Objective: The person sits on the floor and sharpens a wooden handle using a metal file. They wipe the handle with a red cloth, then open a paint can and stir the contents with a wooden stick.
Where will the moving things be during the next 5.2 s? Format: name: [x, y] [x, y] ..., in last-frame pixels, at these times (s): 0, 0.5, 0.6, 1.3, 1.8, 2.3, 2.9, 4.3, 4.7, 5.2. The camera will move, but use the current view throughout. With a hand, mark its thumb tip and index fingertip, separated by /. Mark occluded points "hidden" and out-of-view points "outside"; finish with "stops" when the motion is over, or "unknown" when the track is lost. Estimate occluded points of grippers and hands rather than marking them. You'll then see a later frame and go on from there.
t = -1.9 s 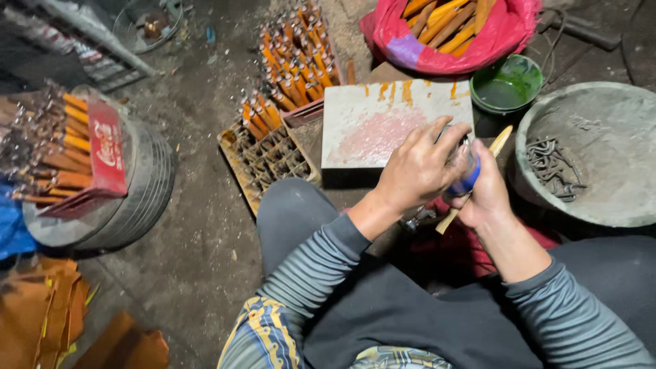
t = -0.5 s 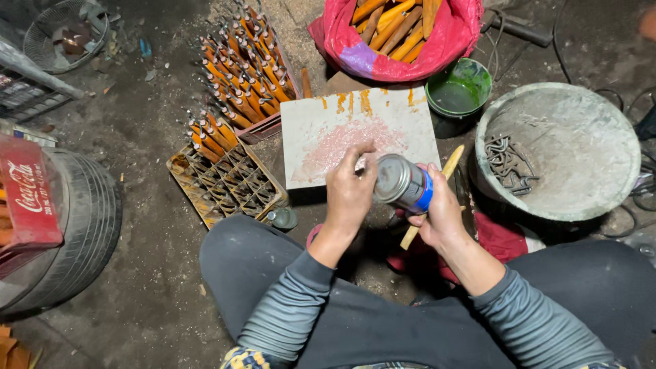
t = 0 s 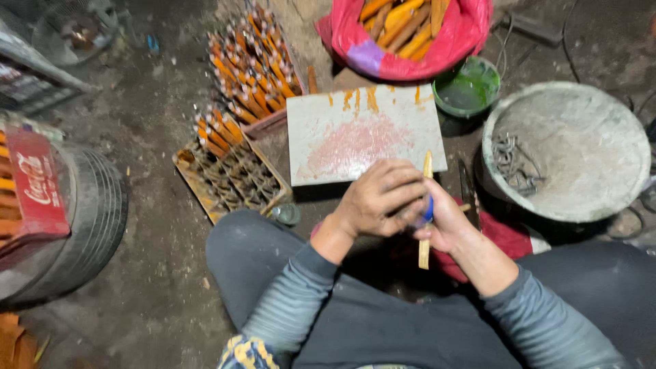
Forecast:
blue-labelled epoxy can: [418, 208] [419, 210] [421, 210] [414, 198] [412, 198] [396, 189] [398, 196] [386, 201] [393, 199] [370, 202]
round metal can lid: hidden hidden hidden [408, 190] [399, 188] [354, 158] [348, 176] [346, 179] [346, 182] [325, 182]
flat wooden stirring stick: [425, 211] [425, 213] [426, 212] [424, 210] [423, 203] [416, 204] [413, 203] [409, 193] [409, 211] [412, 178]
left hand: [419, 206]/[421, 189] [419, 209]/[423, 191] [419, 210]/[424, 189] [426, 209]/[421, 179] [414, 190]/[407, 168] [371, 169]/[369, 149] [326, 159]/[349, 157] [331, 176]/[368, 172] [328, 179]/[361, 165] [309, 179]/[340, 163]
right hand: [423, 175]/[407, 188] [419, 177]/[404, 188] [420, 178]/[405, 191] [420, 176]/[407, 186] [423, 169]/[408, 181] [418, 169]/[397, 177] [415, 171]/[396, 174] [393, 190]/[384, 188] [407, 191]/[397, 186] [403, 184]/[412, 181]

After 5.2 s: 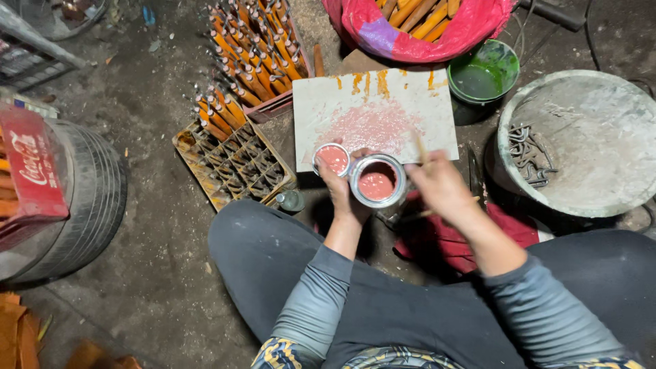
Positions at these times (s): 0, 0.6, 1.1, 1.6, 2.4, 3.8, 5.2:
blue-labelled epoxy can: [377, 182] [357, 170] [359, 171] [357, 169] [353, 167] [392, 185] [361, 163]
round metal can lid: [331, 160] [306, 151] [305, 154] [303, 152] [299, 148] [348, 149] [307, 149]
flat wooden stirring stick: [422, 159] [417, 179] [435, 175] [455, 160] [498, 140] [426, 192] [410, 187]
left hand: [315, 157]/[347, 140] [295, 149]/[314, 127] [295, 153]/[313, 130] [294, 149]/[312, 127] [288, 145]/[309, 122] [352, 150]/[372, 149] [306, 143]/[314, 128]
right hand: [413, 165]/[423, 162] [447, 188]/[448, 176] [471, 199]/[466, 173] [462, 162]/[451, 169] [474, 153]/[474, 146] [442, 204]/[432, 192] [418, 191]/[418, 193]

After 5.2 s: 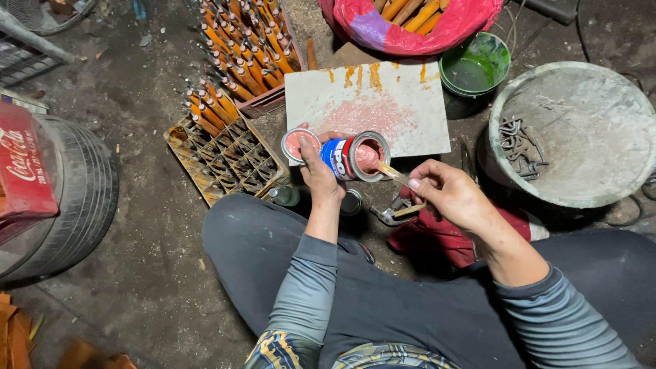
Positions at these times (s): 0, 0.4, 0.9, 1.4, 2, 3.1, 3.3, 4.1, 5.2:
blue-labelled epoxy can: [355, 158] [351, 157] [349, 157] [347, 158] [344, 159] [359, 159] [362, 158] [362, 154] [332, 153]
round metal can lid: [300, 146] [297, 146] [295, 146] [294, 146] [295, 148] [313, 147] [314, 148] [317, 148] [290, 157]
flat wooden stirring stick: [404, 180] [405, 178] [404, 177] [400, 185] [388, 181] [402, 177] [403, 175] [409, 163] [409, 138]
left hand: [299, 139]/[307, 124] [292, 140]/[304, 124] [288, 143]/[300, 124] [286, 145]/[297, 122] [287, 144]/[302, 126] [303, 141]/[321, 128] [305, 141]/[322, 129] [306, 141]/[325, 130] [276, 156]/[296, 135]
right hand: [412, 184]/[411, 186] [412, 188]/[410, 188] [408, 189]/[403, 189] [403, 196]/[399, 194] [399, 197]/[396, 191] [410, 186]/[403, 184] [410, 187]/[404, 184] [422, 169]/[407, 169] [411, 145]/[415, 142]

